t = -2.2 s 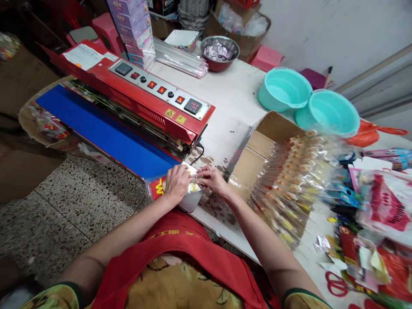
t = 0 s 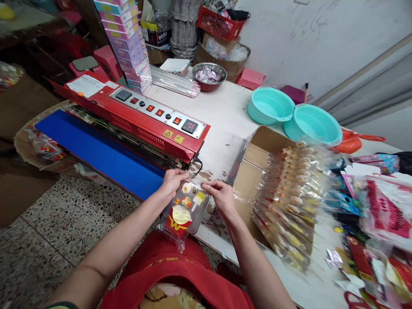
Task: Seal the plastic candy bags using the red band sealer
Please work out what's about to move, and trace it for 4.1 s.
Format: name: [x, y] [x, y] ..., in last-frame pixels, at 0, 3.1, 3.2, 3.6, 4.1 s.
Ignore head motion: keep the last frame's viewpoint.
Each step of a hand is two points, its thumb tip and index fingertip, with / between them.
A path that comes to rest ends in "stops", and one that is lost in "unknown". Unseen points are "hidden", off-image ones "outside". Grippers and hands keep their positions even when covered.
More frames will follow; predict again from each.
left hand: [193, 173]/[188, 175] [39, 131]/[40, 122] [36, 128]/[35, 119] [54, 119]/[55, 110] [59, 133]/[59, 124]

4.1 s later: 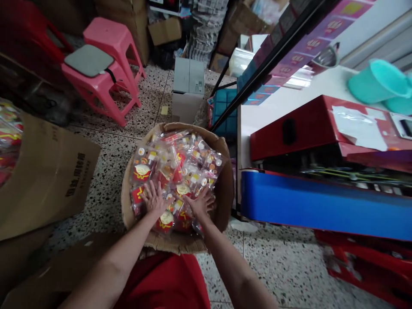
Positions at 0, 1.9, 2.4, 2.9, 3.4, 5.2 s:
clear candy bag with red fries print: hidden hidden [217, 193] [192, 185] hidden hidden

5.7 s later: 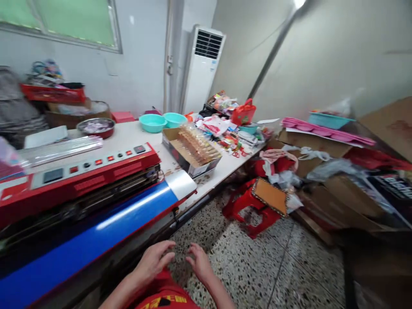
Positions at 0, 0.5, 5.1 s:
left hand: [173, 254]/[177, 248] [217, 167]/[212, 156] unknown
right hand: [188, 258]/[186, 255] [227, 184]/[229, 181] unknown

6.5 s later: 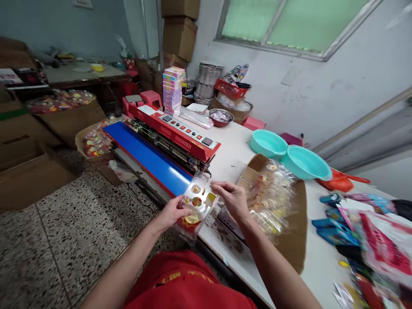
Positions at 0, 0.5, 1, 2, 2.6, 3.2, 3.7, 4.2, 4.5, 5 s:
clear candy bag with red fries print: [195, 209] [222, 160] [208, 152] [194, 141] [194, 141] hidden hidden hidden hidden hidden
clear candy bag with red fries print: hidden hidden hidden hidden hidden [270, 224] [241, 206] [216, 209] [214, 209] [206, 202]
left hand: [193, 212]/[191, 196] [204, 169]/[201, 172] [202, 167]/[198, 170] [188, 193]/[188, 187] [206, 218]/[211, 215] [258, 218]/[261, 217] [255, 197]/[248, 179] [228, 197]/[221, 186] [227, 200]/[221, 183] [217, 196]/[217, 186]
right hand: [212, 186]/[212, 185] [210, 175]/[210, 176] [210, 171]/[212, 173] [271, 244]/[297, 239] [271, 241]/[274, 237] [280, 240]/[283, 244] [279, 196]/[277, 198] [242, 195]/[240, 199] [241, 196]/[240, 201] [236, 190]/[235, 189]

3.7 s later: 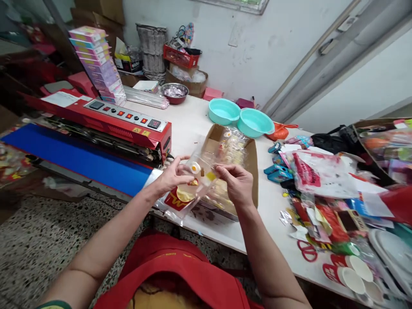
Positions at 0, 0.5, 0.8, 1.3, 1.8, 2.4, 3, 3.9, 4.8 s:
clear candy bag with red fries print: [185, 191] [165, 200] [164, 201] [155, 196] [149, 188] [149, 183] [153, 183] [158, 180] [155, 180]
empty clear plastic bag: hidden hidden hidden hidden hidden [114, 161] [111, 174] [105, 155] [105, 155]
left hand: [196, 177]/[191, 158] [176, 183]/[171, 172] [174, 186]/[170, 169] [166, 186]/[169, 172] [158, 179]/[161, 174] [130, 174]/[127, 175] [102, 175]/[98, 176] [152, 190]/[159, 178] [151, 191]/[158, 176]
right hand: [217, 168]/[218, 170] [188, 177]/[190, 180] [188, 178]/[191, 182] [184, 172]/[185, 171] [168, 181]/[174, 180] [168, 182]/[175, 180] [169, 180]/[179, 178] [173, 174]/[173, 171] [173, 173]/[173, 172]

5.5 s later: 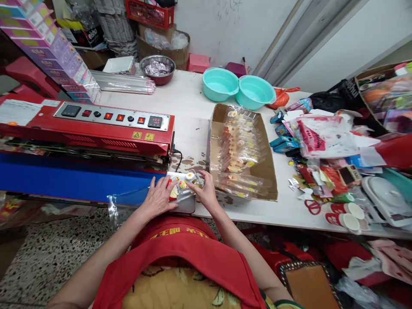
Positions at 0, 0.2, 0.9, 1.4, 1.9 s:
clear candy bag with red fries print: [175, 188] [176, 188] [174, 189] [175, 188] [168, 202]
left hand: [176, 203]/[177, 182] [176, 203]/[177, 182] [174, 186]/[177, 183] [171, 188]/[174, 187] [189, 179]/[189, 181]
right hand: [191, 183]/[198, 172] [192, 177]/[195, 170] [189, 181]/[195, 172] [189, 186]/[195, 175] [184, 192]/[186, 179]

